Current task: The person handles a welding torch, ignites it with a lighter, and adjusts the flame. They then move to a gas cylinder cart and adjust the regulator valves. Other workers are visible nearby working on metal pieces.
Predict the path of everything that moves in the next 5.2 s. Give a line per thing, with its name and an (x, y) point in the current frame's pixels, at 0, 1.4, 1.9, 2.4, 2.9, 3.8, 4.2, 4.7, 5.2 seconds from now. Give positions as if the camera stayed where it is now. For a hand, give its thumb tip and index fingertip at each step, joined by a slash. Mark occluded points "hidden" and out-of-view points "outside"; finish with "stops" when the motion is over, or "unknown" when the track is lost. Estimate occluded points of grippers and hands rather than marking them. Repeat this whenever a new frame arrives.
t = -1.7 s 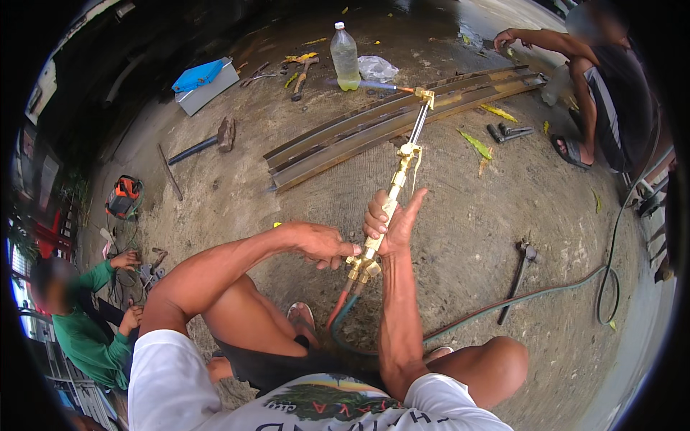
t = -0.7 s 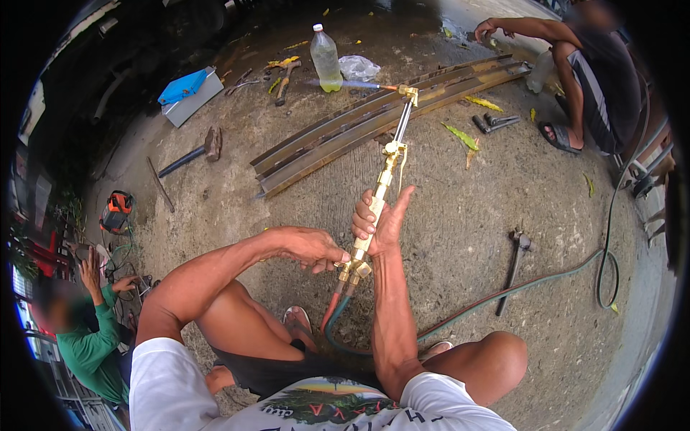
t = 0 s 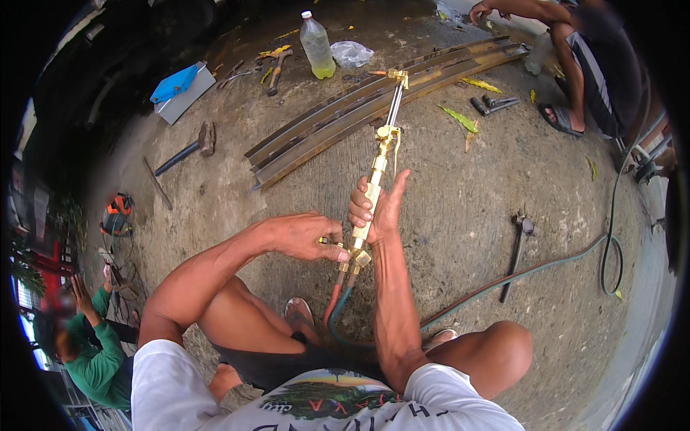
brass cutting torch: (379, 165) (304, 188) (413, 187) (436, 197) (427, 202) stops
left hand: (343, 260)/(333, 245) (307, 155)/(290, 164) (332, 223)/(314, 202) (348, 224)/(334, 205) (359, 230)/(348, 209) (361, 238)/(348, 219) (359, 237)/(339, 224) (355, 235)/(339, 222) (351, 236)/(344, 221)
right hand: (413, 174)/(366, 188) (341, 180)/(305, 214) (402, 185)/(402, 198) (427, 201)/(427, 211) (412, 203)/(411, 217) (399, 204)/(407, 223) (391, 200)/(401, 216) (379, 200)/(390, 216) (367, 201)/(376, 215)

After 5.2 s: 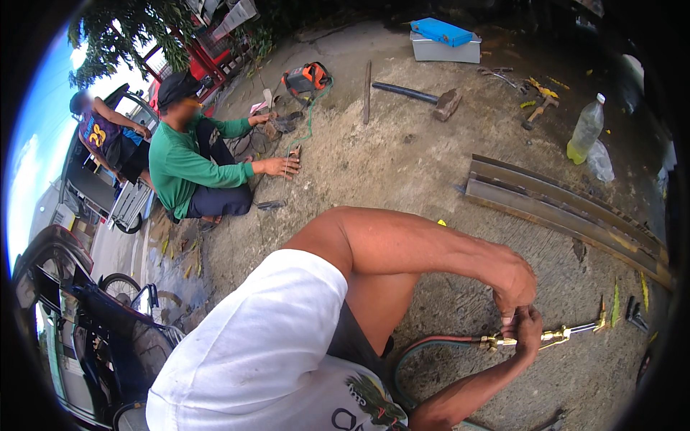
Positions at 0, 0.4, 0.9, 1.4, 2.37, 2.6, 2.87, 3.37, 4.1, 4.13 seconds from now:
left hand: (502, 320)/(506, 302) (502, 318)/(508, 305) (503, 320)/(506, 303) (504, 321)/(505, 303) (505, 322)/(505, 306) (502, 315)/(502, 304) (504, 322)/(504, 302) (490, 342)/(503, 316) (529, 385)/(556, 377) (529, 388)/(555, 380)
right hand: (523, 297)/(514, 311) (525, 296)/(518, 311) (527, 298)/(521, 310) (528, 297)/(522, 311) (528, 298)/(521, 308) (528, 297)/(521, 309) (527, 297)/(521, 310) (523, 288)/(514, 300) (556, 253)/(552, 268) (566, 253)/(563, 268)

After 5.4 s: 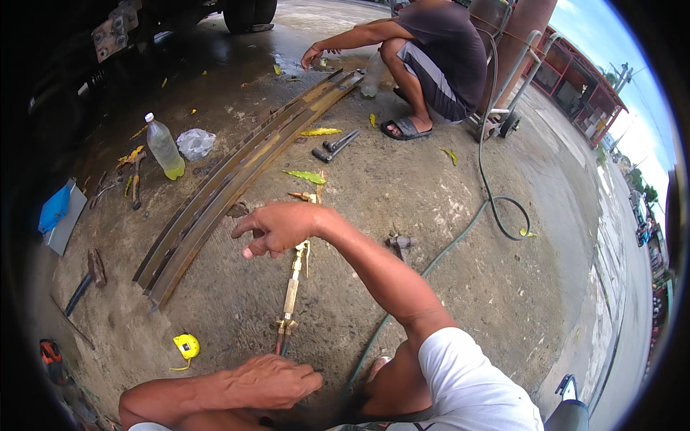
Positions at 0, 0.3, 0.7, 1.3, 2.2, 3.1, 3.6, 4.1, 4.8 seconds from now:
left hand: (306, 386)/(303, 381) (305, 369)/(309, 361) outside/(328, 423) outside outside outside unknown
right hand: (247, 262)/(240, 239) (327, 257)/(326, 232) (412, 424)/(413, 383) outside/(444, 428) (474, 400)/(458, 391) (300, 428)/(324, 396) unknown

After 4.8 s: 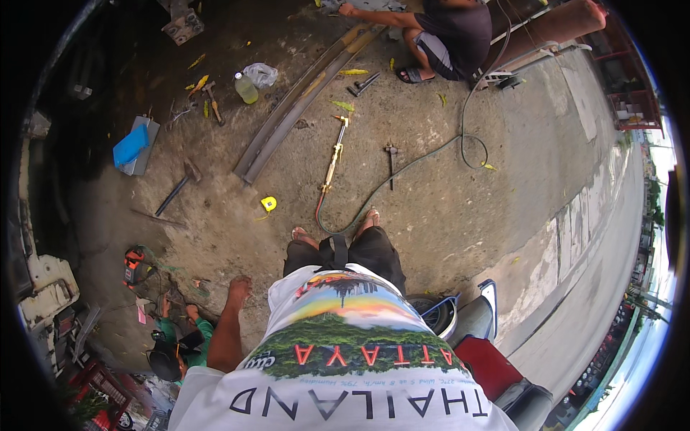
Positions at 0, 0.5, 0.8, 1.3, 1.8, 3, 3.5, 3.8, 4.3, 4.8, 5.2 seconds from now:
small red lighter: hidden hidden hidden (491, 235) (512, 241) (572, 183) (579, 141) (580, 120) (576, 69) (565, 43) (560, 26)
left hand: (243, 280)/(246, 278) (288, 246)/(283, 245) (333, 215)/(326, 215) (400, 166)/(393, 169) (478, 115)/(467, 114) (538, 147)/(533, 149) (559, 112)/(553, 110) (573, 104)/(566, 102) (575, 62)/(569, 62) (563, 38)/(560, 38) (556, 19)/(553, 20)
right hand: (394, 312)/(395, 303) (411, 282)/(412, 274) (436, 273)/(434, 271) (497, 229)/(490, 228) (515, 237)/(513, 239) (572, 179)/(571, 179) (571, 158)/(569, 158) (580, 119)/(577, 118) (576, 67)/(572, 66) (565, 36)/(562, 36) (559, 4)/(557, 4)

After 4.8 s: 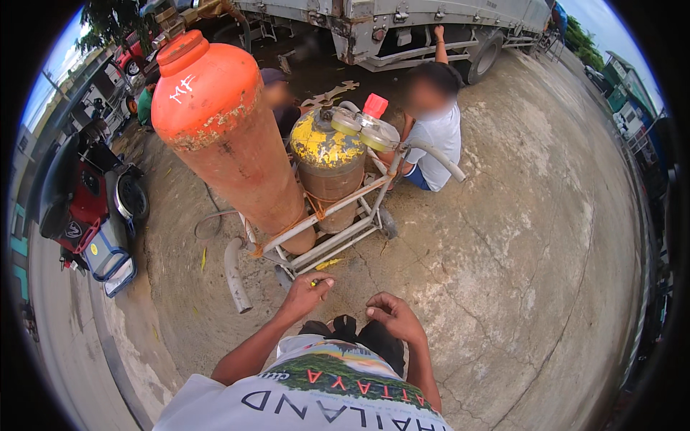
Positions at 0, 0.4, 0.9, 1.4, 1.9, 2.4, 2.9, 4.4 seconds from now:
small red lighter: (315, 283) (312, 217) hidden hidden hidden hidden hidden hidden
flat metal cylinder wrench: (330, 94) (330, 94) (330, 94) (320, 106) (317, 110) (318, 111) (315, 111) (324, 108)
left hand: (332, 281)/(335, 280) (329, 202)/(329, 206) (320, 106)/(292, 99) (322, 107)/(308, 118) (332, 111)/(309, 126) (330, 111)/(308, 125) (331, 109)/(310, 125) (310, 96)/(305, 115)
right hand: (369, 311)/(369, 307) (429, 214)/(421, 205) (391, 87)/(388, 93) (323, 82)/(333, 92) (309, 97)/(324, 104) (311, 99)/(322, 104) (304, 96)/(317, 103) (332, 95)/(350, 105)

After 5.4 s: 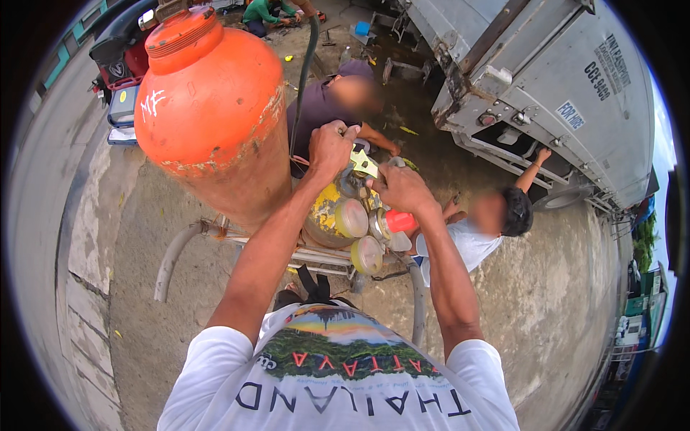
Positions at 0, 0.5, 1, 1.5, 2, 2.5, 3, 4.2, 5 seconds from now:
flat metal cylinder wrench: (363, 164) (367, 142) (359, 165) (363, 171) (359, 167) (355, 168) (369, 158) (358, 154) (351, 156)
left hand: (360, 126)/(344, 138) (370, 125)/(354, 137) (353, 164)/(342, 173) (357, 172)/(347, 183) (352, 169)/(344, 175) (347, 154)/(341, 169) (367, 148)/(348, 159) (353, 140)/(336, 157) (344, 142)/(326, 157)
right hand: (370, 185)/(384, 181) (387, 167)/(390, 160) (383, 160)/(372, 153) (373, 162)/(362, 154) (366, 152)/(365, 145) (380, 161)/(381, 157) (376, 159)/(374, 151) (365, 155)/(370, 152) (362, 165)/(363, 158)

